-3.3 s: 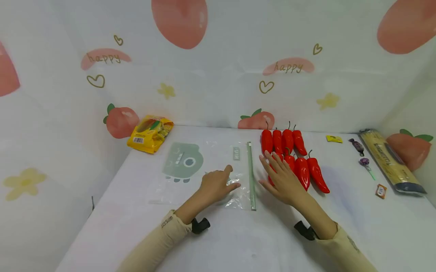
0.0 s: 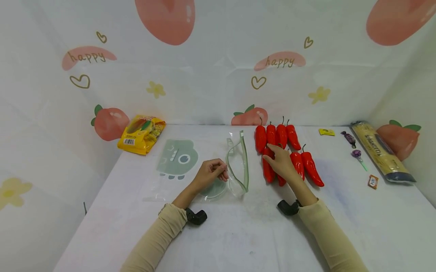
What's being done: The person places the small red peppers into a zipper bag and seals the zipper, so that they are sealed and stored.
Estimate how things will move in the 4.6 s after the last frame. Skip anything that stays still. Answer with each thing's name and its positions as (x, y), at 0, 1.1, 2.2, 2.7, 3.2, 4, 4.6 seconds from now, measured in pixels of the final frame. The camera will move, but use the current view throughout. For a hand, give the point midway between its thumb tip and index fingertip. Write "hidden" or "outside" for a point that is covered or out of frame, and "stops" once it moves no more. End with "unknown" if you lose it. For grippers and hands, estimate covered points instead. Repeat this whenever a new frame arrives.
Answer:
small red pepper: (268, 166) (262, 155) (239, 167) (234, 171) stops
small red pepper: (281, 171) (281, 171) (281, 171) (281, 171) (281, 171) (277, 171) (270, 164)
right hand: (264, 151) (273, 140) (248, 161) (246, 165) (273, 147) (278, 154) (276, 144)

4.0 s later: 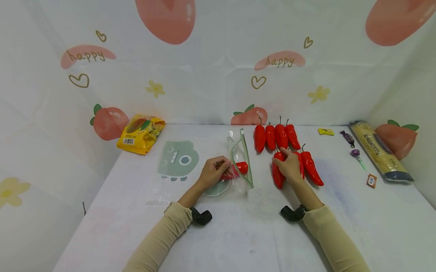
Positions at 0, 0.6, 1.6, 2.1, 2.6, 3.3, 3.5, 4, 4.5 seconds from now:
small red pepper: (278, 170) (271, 163) (242, 159) (233, 161) stops
small red pepper: (299, 166) (299, 166) (299, 166) (299, 166) (297, 168) (294, 171) (292, 171) (291, 171) (272, 153)
right hand: (278, 153) (275, 143) (254, 151) (248, 156) (275, 147) (295, 150) (292, 153) (290, 154) (284, 136)

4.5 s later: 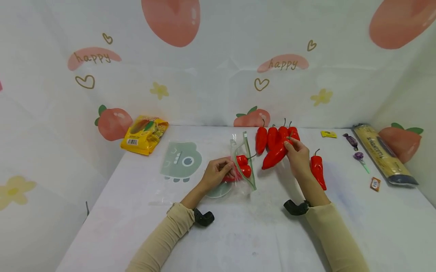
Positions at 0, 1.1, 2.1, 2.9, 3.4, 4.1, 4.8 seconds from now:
small red pepper: (275, 155) (230, 152) stops
small red pepper: (317, 172) (317, 172) hidden (315, 172) (290, 164) (258, 158) (243, 167)
right hand: (287, 138) (247, 149) (292, 147) (315, 156) (302, 147) (272, 146) (254, 156)

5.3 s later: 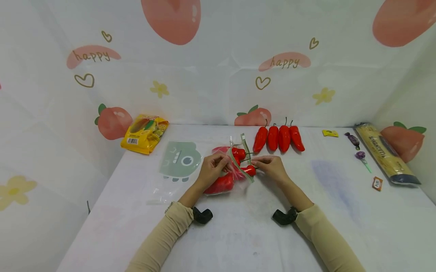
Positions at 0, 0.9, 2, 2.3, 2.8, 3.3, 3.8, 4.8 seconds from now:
small red pepper: (260, 139) (259, 140) (267, 142) (261, 152) (253, 161) (234, 166) stops
right hand: (252, 160) (263, 126) (275, 127) (276, 139) (266, 148) (248, 156) (271, 129) (270, 130)

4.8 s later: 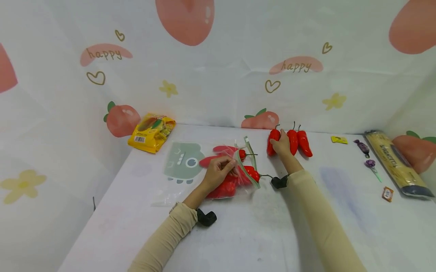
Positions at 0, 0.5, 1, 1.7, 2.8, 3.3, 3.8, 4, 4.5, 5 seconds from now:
small red pepper: (273, 141) (278, 135) (272, 149) (247, 160) (236, 161) (236, 161) (236, 161) (236, 161) hidden hidden
small red pepper: (292, 141) (292, 141) (292, 141) (292, 141) (291, 143) (288, 144) (281, 145) (278, 144) (261, 157) (248, 162)
right hand: (277, 134) (284, 127) (283, 136) (259, 154) (296, 128) (289, 134) (282, 135) (285, 135) (270, 146) (261, 155)

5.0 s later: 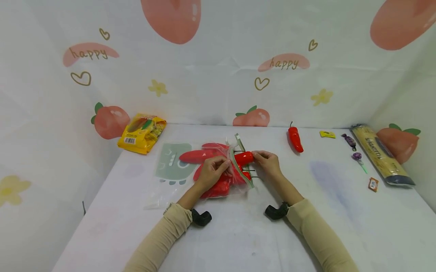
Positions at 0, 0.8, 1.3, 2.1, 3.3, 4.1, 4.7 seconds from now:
small red pepper: (239, 159) (228, 160) (228, 160) (228, 160) (228, 160) (228, 160) hidden
small red pepper: (295, 139) (295, 139) (295, 140) (291, 139) (252, 152) (259, 162) (233, 164)
right hand: (252, 152) (276, 130) (298, 125) (294, 133) (261, 142) (275, 150) (245, 159)

